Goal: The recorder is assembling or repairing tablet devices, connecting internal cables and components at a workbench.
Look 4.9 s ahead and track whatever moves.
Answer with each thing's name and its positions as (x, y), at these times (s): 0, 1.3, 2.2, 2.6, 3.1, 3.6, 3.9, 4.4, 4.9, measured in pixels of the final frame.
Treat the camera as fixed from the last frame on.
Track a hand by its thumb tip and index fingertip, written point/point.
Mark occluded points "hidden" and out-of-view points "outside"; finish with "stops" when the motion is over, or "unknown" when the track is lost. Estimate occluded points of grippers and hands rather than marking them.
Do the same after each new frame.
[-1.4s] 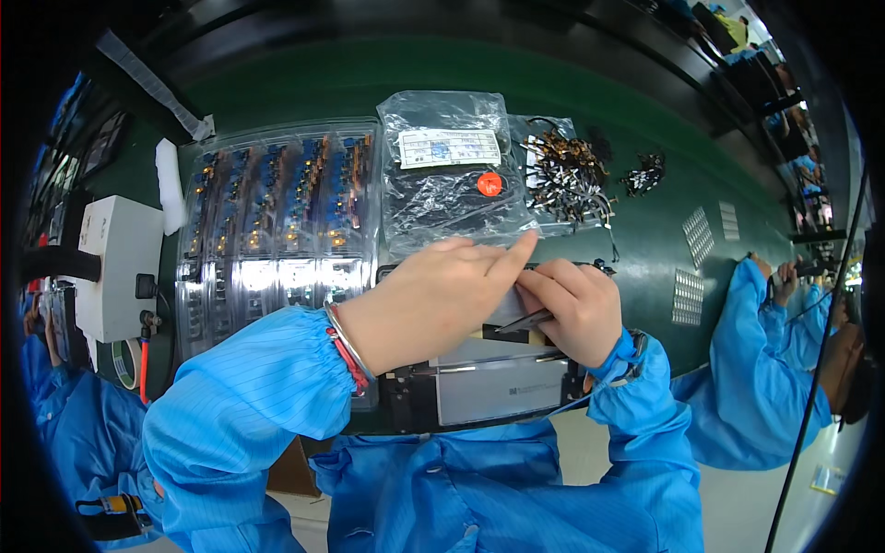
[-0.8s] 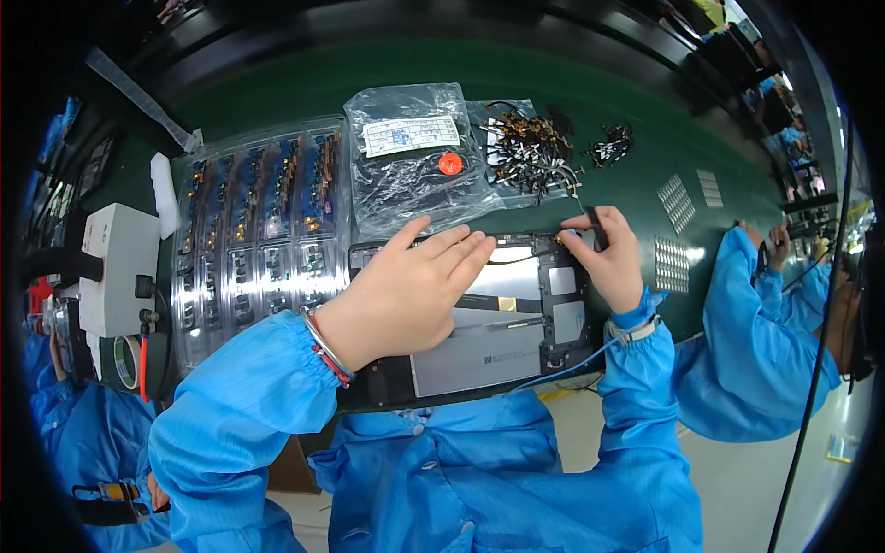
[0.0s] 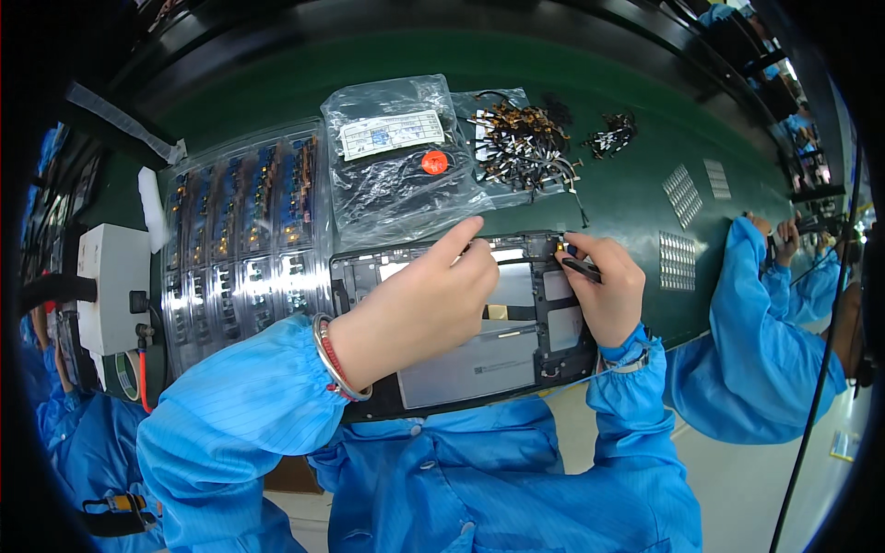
open-backed tablet: (463, 322) (466, 323) (462, 319) (452, 327) (453, 345) (448, 368) (677, 468) (602, 491) (446, 379)
black tweezers: (581, 268) (597, 256) (615, 267) (492, 272) (510, 244) (502, 279) (579, 290) (752, 319) (511, 268)
left hand: (446, 293)/(458, 270) (419, 310)/(472, 265) (490, 340)/(513, 288) (459, 463)/(483, 428) (433, 423)/(462, 390) (470, 419)/(472, 388) (578, 450)/(604, 416) (570, 462)/(620, 461) (519, 388)/(520, 360)
right hand: (568, 261)/(572, 234) (567, 251)/(571, 233) (587, 250)/(583, 217) (507, 264)/(471, 238) (528, 245)/(484, 216) (518, 279)/(479, 259) (614, 270)/(595, 220) (655, 240)/(653, 184) (531, 268)/(500, 230)

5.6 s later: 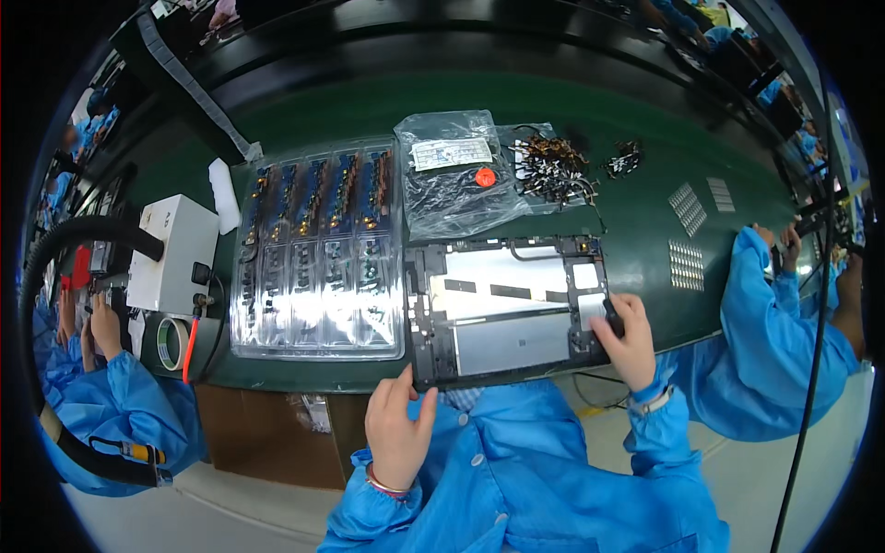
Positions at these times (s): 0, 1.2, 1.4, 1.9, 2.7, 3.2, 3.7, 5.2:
open-backed tablet: (509, 308) (386, 49) (369, 63) stops
black tweezers: (613, 318) (496, 86) (473, 57) hidden hidden hidden hidden (631, 234)
black foam pad: (509, 317) (385, 66) (368, 77) stops
left hand: (431, 396)/(411, 368) (348, 421)/(340, 398) (347, 425)/(339, 400) (528, 311)/(541, 265) (570, 251)/(558, 205) (576, 280)/(559, 231) (574, 282)/(558, 230) (575, 206)/(570, 175)
right hand: (603, 320)/(615, 287) (455, 66)/(465, 79) (454, 60)/(461, 70) (633, 198)/(633, 194) (590, 199)/(588, 185) (594, 169)/(590, 160) (579, 156)/(582, 156) (578, 262)/(579, 256)

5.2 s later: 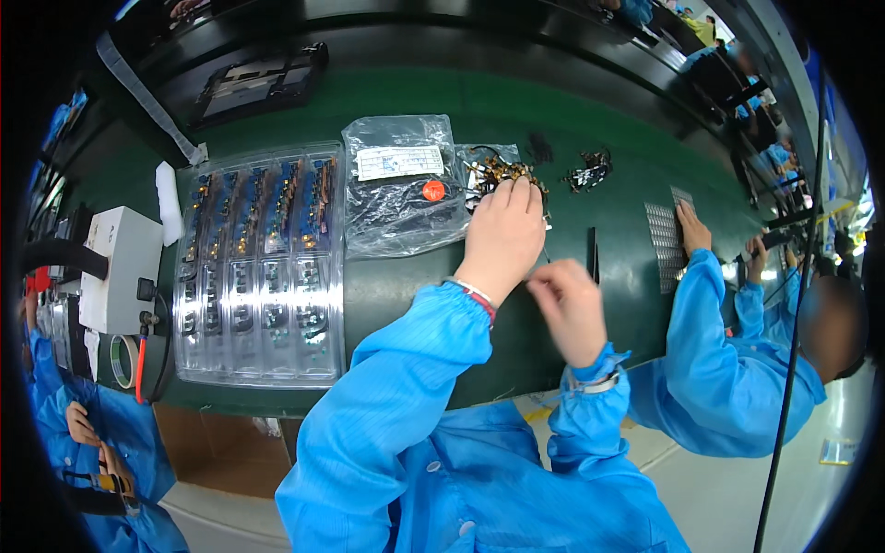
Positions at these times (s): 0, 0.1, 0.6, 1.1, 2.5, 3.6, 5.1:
right hand: (536, 282)/(537, 276) (558, 241)/(559, 235) (526, 166)/(525, 160) (526, 170)/(525, 164) (552, 184)/(551, 173) (537, 183)/(536, 174) unknown

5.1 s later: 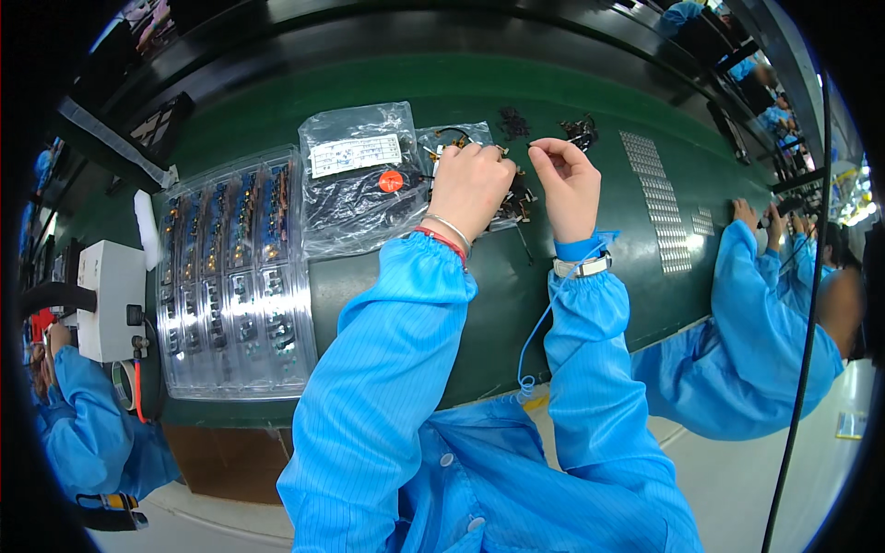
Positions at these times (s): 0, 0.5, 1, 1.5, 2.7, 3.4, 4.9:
thin black flex cable: hidden (444, 112) (457, 128) (464, 227) (470, 231) (469, 257) (460, 243)
small black rubber cap: hidden (530, 142) (517, 172) (467, 220) (469, 222) (470, 222) (462, 219)
left hand: (499, 173)/(501, 169) (434, 94)/(439, 87) (426, 124)/(437, 122) (454, 215)/(460, 214) (462, 228)/(458, 224) (461, 220)/(469, 219) (452, 216)/(459, 215)

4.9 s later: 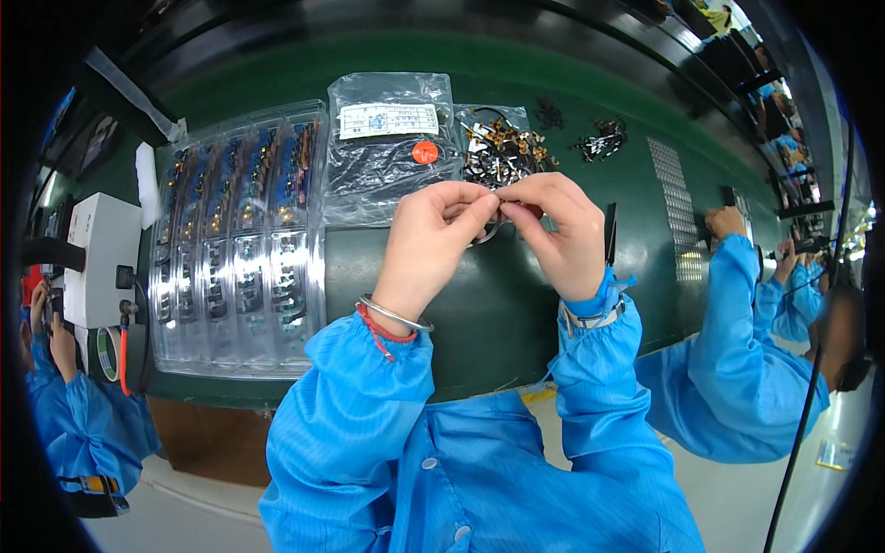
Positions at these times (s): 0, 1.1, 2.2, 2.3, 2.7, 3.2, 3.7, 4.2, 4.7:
thin black flex cable: (494, 227) (489, 228) (613, 128) (614, 129) hidden hidden hidden hidden hidden
small black rubber cap: (498, 202) (492, 199) (617, 115) (615, 117) hidden hidden hidden hidden hidden
small black rubber cap: hidden hidden hidden hidden hidden hidden (539, 278) (512, 276) (515, 276)
left hand: (488, 197)/(492, 197) (480, 192)/(491, 196) (443, 177)/(459, 153) (440, 177)/(459, 157) (445, 178)/(464, 161) unknown
right hand: (511, 206)/(504, 186) (505, 206)/(504, 189) (623, 110)/(619, 107) (620, 113)/(616, 109) (587, 116)/(585, 113) (570, 129)/(571, 126) (518, 280)/(518, 278) stops

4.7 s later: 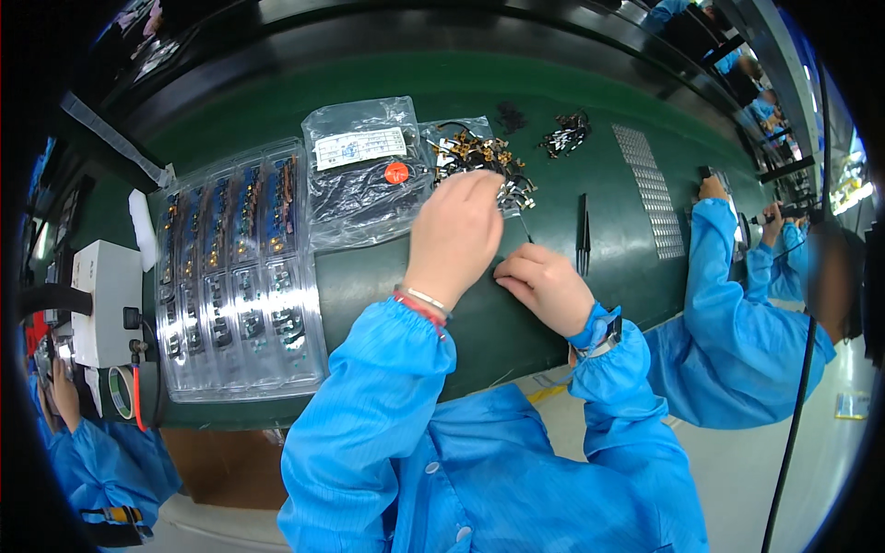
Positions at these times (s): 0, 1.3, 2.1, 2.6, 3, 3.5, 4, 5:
small black rubber cap: (496, 278) (524, 168) (520, 167) (523, 167) (527, 160) (586, 130) (574, 116) hidden
thin black flex cable: hidden hidden hidden hidden (520, 165) (573, 137) (569, 128) hidden
left hand: (488, 201)/(496, 177) (526, 209)/(523, 182) (524, 206)/(525, 180) (528, 211)/(523, 182) (530, 213)/(527, 180) (524, 209)/(519, 180) (529, 207)/(532, 189) (537, 217)/(541, 205)
right hand: (504, 280)/(499, 274) (532, 165)/(530, 162) (538, 182)/(527, 173) (536, 168)/(531, 157) (535, 159)/(531, 151) (594, 136)/(590, 125) (577, 117)/(572, 109) (515, 132)/(514, 128)

